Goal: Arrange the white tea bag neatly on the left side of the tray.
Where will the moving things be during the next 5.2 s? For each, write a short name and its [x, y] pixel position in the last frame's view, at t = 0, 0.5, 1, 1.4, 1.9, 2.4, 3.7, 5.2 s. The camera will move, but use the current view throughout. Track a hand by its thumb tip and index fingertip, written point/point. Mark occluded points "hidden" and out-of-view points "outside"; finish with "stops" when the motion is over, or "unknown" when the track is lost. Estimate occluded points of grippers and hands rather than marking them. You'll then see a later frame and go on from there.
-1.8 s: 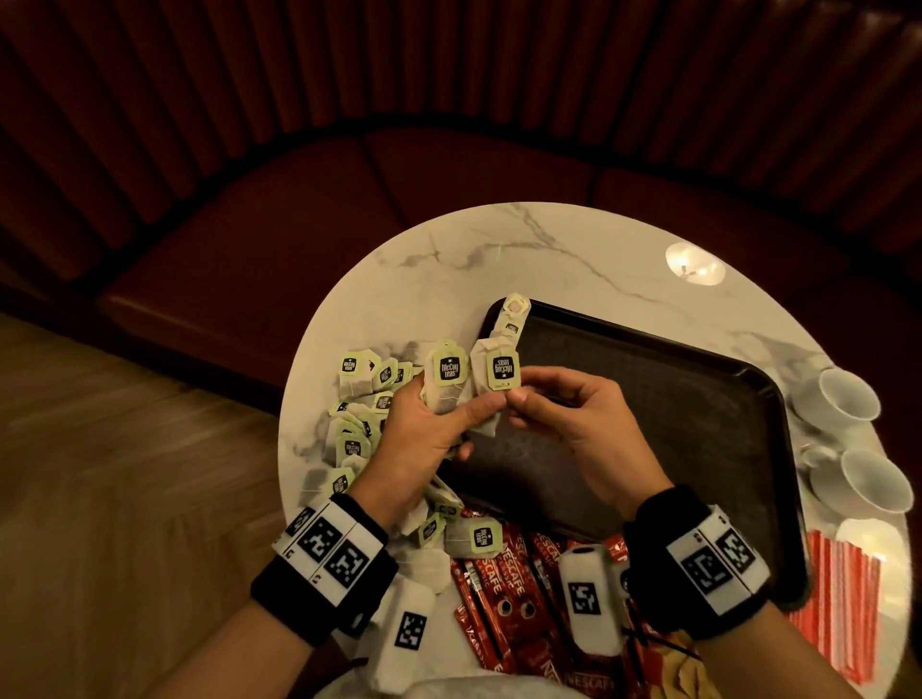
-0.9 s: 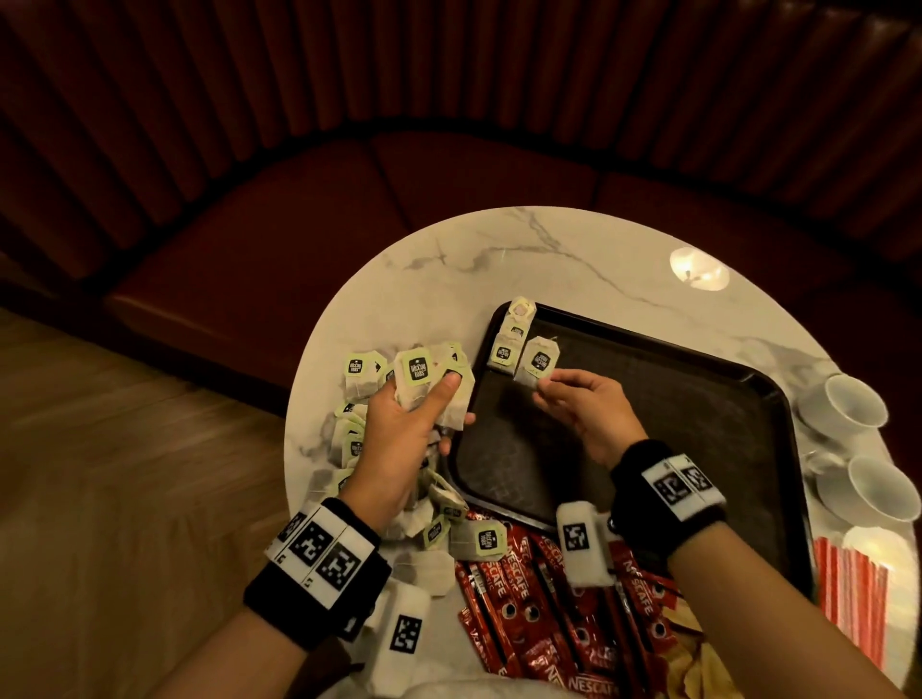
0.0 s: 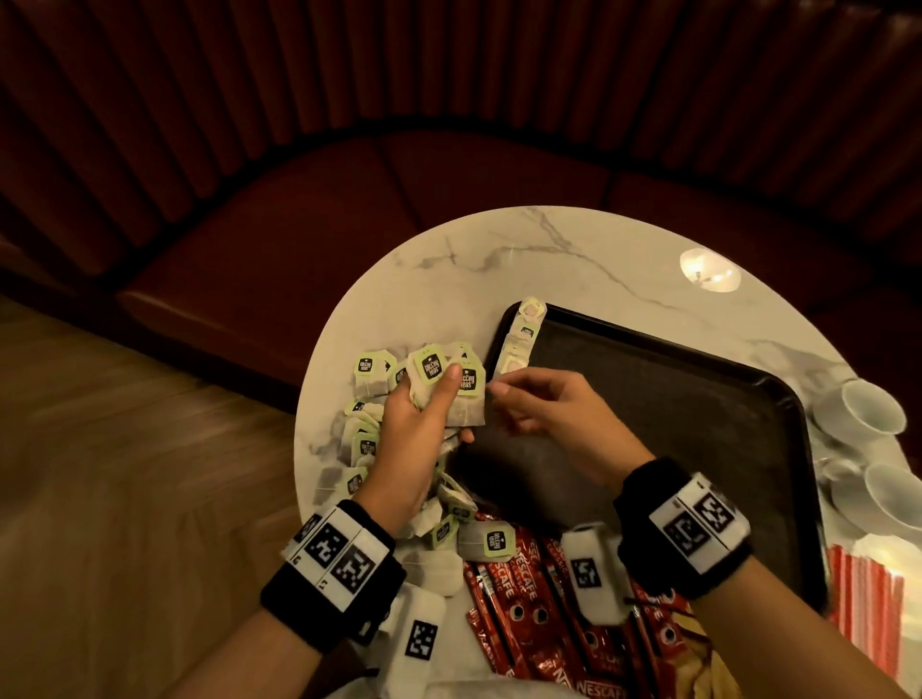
white tea bag with green tag: [467, 392] [497, 370] [540, 379] [506, 393] [504, 409] stops
white tea bag with green tag: hidden hidden hidden hidden hidden [462, 399] [521, 360] [541, 374]
small bunch of white tea bags: [432, 378] [434, 388] [432, 386] [429, 389] [450, 404] [458, 432] [442, 385] [463, 390]
left hand: [454, 363]/[458, 364] [481, 379]/[482, 373] [470, 375]/[471, 379] [458, 372]/[465, 379] [425, 349]/[477, 385] [422, 356]/[480, 371] [484, 371]/[469, 364] [521, 379]/[510, 364]
right hand: [497, 389]/[487, 390] [514, 386]/[509, 372] [549, 398]/[545, 389] [514, 402]/[513, 403] [506, 378]/[504, 381] [477, 409]/[477, 406] [533, 387]/[539, 378] [536, 387]/[527, 370]

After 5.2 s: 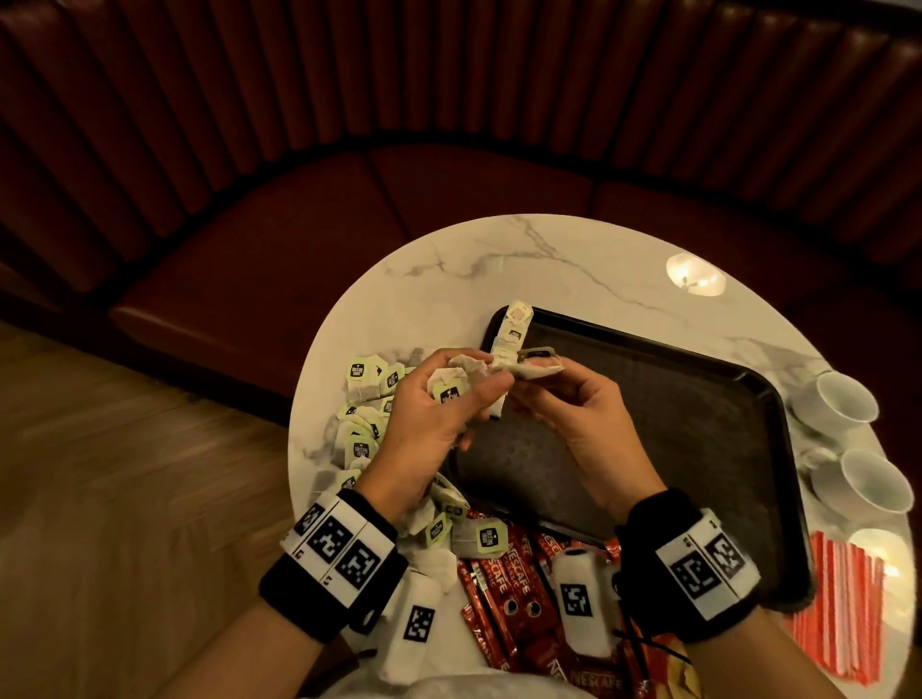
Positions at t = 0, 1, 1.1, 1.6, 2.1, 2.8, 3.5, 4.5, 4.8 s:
white tea bag with green tag: [524, 369] [531, 376] [528, 374] [508, 369] [509, 355] [507, 362] [503, 356] [502, 353] [511, 363]
small bunch of white tea bags: [451, 386] [476, 403] [469, 396] [456, 382] stops
left hand: [505, 374]/[495, 360] [508, 398]/[513, 386] [507, 388]/[508, 381] [494, 363]/[493, 362] [490, 357]/[490, 357] [490, 354]/[496, 349] [487, 355]/[494, 348] [493, 357]/[490, 346] [497, 364]/[500, 355]
right hand: [520, 382]/[511, 366] [534, 359]/[526, 354] [550, 349]/[540, 343] [568, 378]/[561, 357] [561, 361]/[552, 340] [551, 359]/[552, 354] [530, 367]/[539, 344] [537, 390]/[519, 380] [537, 379]/[526, 353]

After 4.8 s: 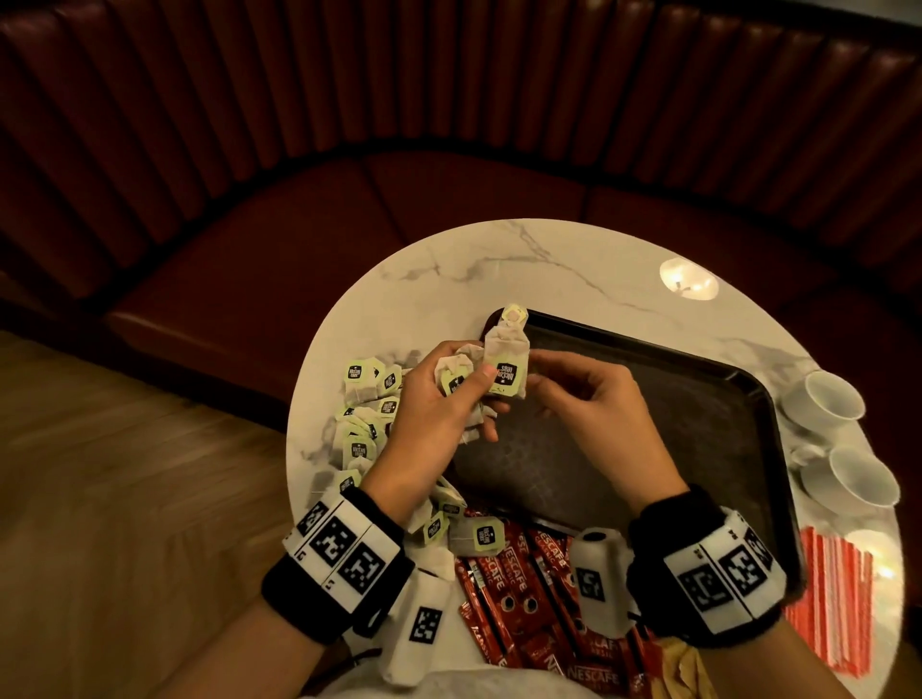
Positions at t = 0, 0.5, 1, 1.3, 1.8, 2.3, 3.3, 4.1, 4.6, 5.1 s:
white tea bag with green tag: [506, 362] [515, 379] [509, 397] [519, 404] [507, 384] [493, 409] [480, 414] stops
white tea bag with green tag: hidden hidden hidden hidden hidden hidden [488, 379] [498, 399] [484, 438] [471, 438]
small bunch of white tea bags: [455, 375] [468, 379] [469, 379] [474, 384] [463, 375] [438, 395] [453, 401] [440, 393] [428, 401] [423, 417]
left hand: [492, 363]/[495, 354] [499, 375]/[505, 371] [504, 363]/[510, 368] [515, 372]/[524, 372] [494, 353]/[499, 365] [448, 368]/[461, 378] [466, 359]/[485, 365] [472, 379]/[473, 379] [438, 372]/[447, 376] [423, 371]/[445, 379]
right hand: [531, 377]/[520, 352] [545, 356]/[527, 351] [531, 378]/[521, 359] [538, 378]/[522, 371] [525, 403]/[514, 390] [498, 428]/[499, 424] [519, 370]/[508, 372] [512, 418]/[513, 396] [497, 453]/[500, 439] [487, 451]/[489, 437]

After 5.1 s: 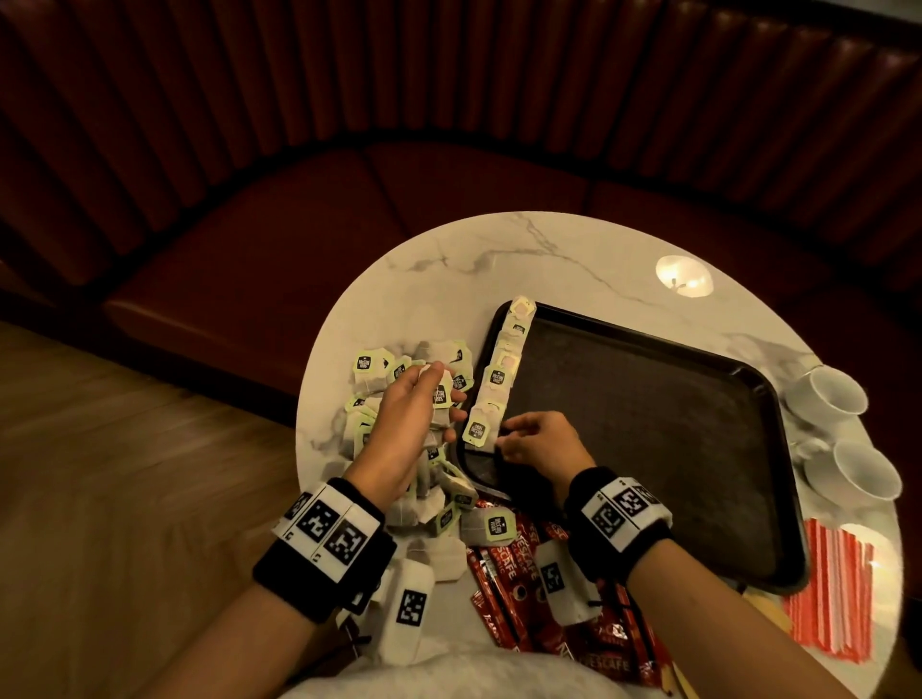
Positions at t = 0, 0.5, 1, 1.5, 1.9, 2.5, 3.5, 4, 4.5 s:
white tea bag with green tag: [441, 396] [471, 380] [499, 371] [558, 357] [554, 320] [545, 310] stops
white tea bag with green tag: hidden hidden hidden [438, 417] [425, 415] [455, 385] [498, 328] [484, 335] [490, 325]
left hand: [439, 362]/[459, 370] [463, 347]/[498, 345] [484, 362]/[486, 354] [449, 368]/[461, 371] [417, 384]/[426, 369] [449, 366]/[449, 353] [453, 364]/[451, 354] [470, 352]/[466, 333] [483, 343]/[482, 323]
right hand: [497, 442]/[499, 429] [488, 387]/[485, 383] [513, 390]/[506, 386] [565, 372]/[562, 371] [555, 338]/[556, 338] [559, 323]/[554, 323] [507, 348]/[501, 343] [505, 350]/[493, 352] [509, 348]/[495, 355]

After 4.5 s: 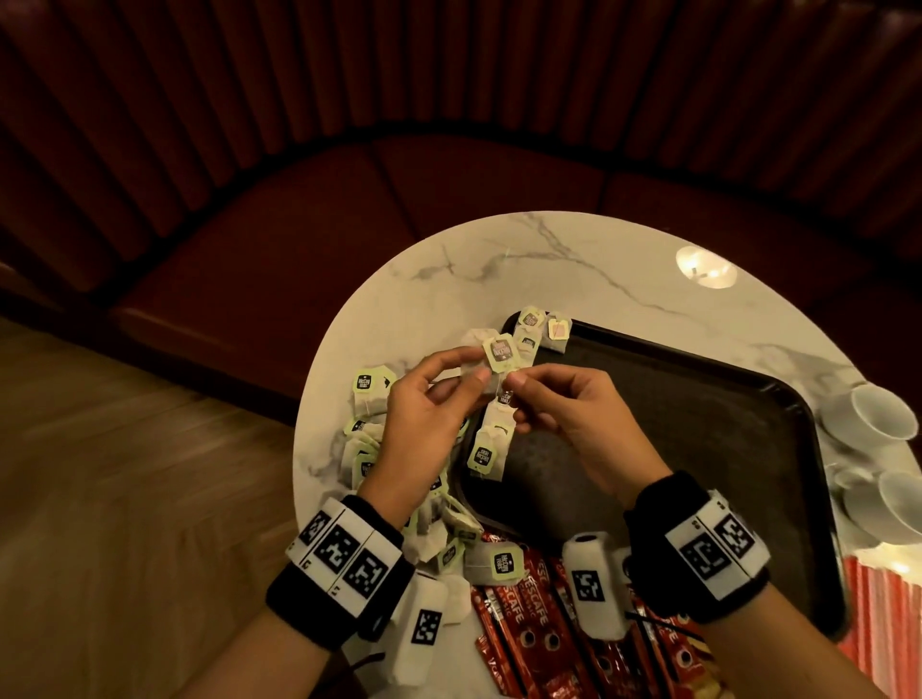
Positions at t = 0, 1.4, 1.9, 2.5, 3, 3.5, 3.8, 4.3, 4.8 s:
white tea bag with green tag: [494, 353] [499, 343] [511, 347] [511, 357] [514, 362] [516, 370] [526, 389] [528, 392] [570, 340]
left hand: [487, 374]/[486, 350] [504, 374]/[491, 338] [493, 367]/[502, 333] [498, 369]/[501, 336] [496, 366]/[500, 344] [509, 373]/[506, 357] [519, 388]/[511, 344] [525, 394]/[514, 364] [456, 431]/[463, 420]
right hand: [515, 379]/[501, 385] [538, 377]/[517, 367] [521, 390]/[502, 407] [532, 392]/[527, 409] [532, 397]/[537, 361] [532, 394]/[527, 357] [559, 374]/[546, 332] [542, 402]/[539, 390] [581, 347]/[582, 343]

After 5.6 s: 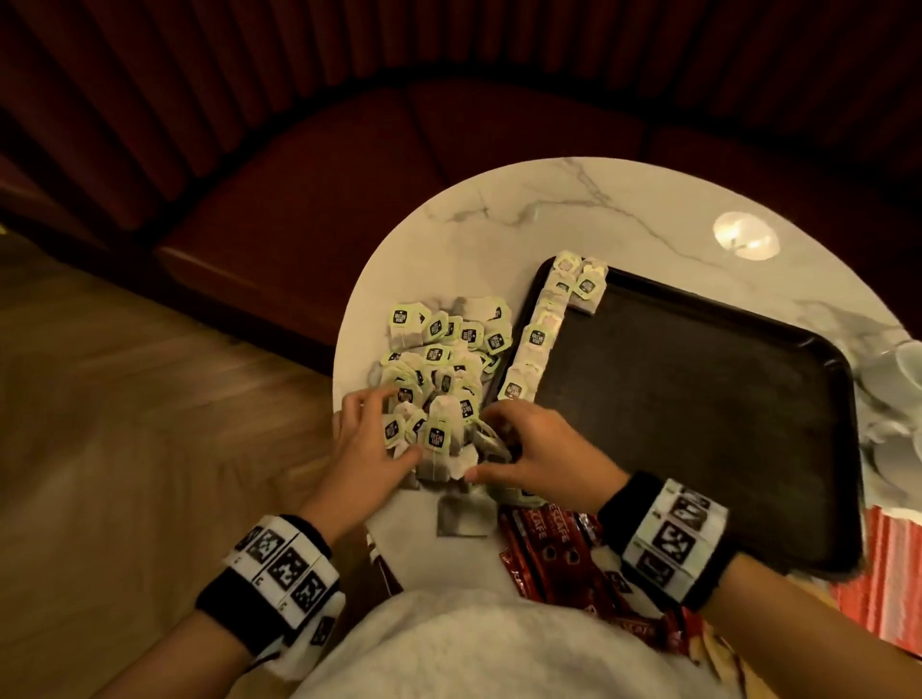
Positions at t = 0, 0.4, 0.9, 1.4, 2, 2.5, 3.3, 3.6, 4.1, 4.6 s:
large bunch of white tea bags: [439, 437] [439, 437] [433, 442] [436, 448] [432, 450] [435, 444] [481, 407] [483, 413] [479, 409] [490, 416]
left hand: [421, 444]/[400, 386] [389, 445]/[387, 376] [388, 447]/[380, 405] [403, 457]/[390, 454] [409, 463]/[393, 455] [436, 474]/[408, 429] [457, 369]/[485, 366] [495, 348]/[498, 370] [449, 346]/[473, 349] [494, 381]/[491, 374]
right hand: [465, 475]/[477, 422] [495, 445]/[487, 414] [452, 441]/[458, 451] [451, 480]/[464, 468] [451, 488]/[461, 464] [440, 467]/[449, 439] [497, 421]/[475, 391] [482, 417]/[470, 391] [504, 429]/[500, 407] [500, 411]/[487, 391]

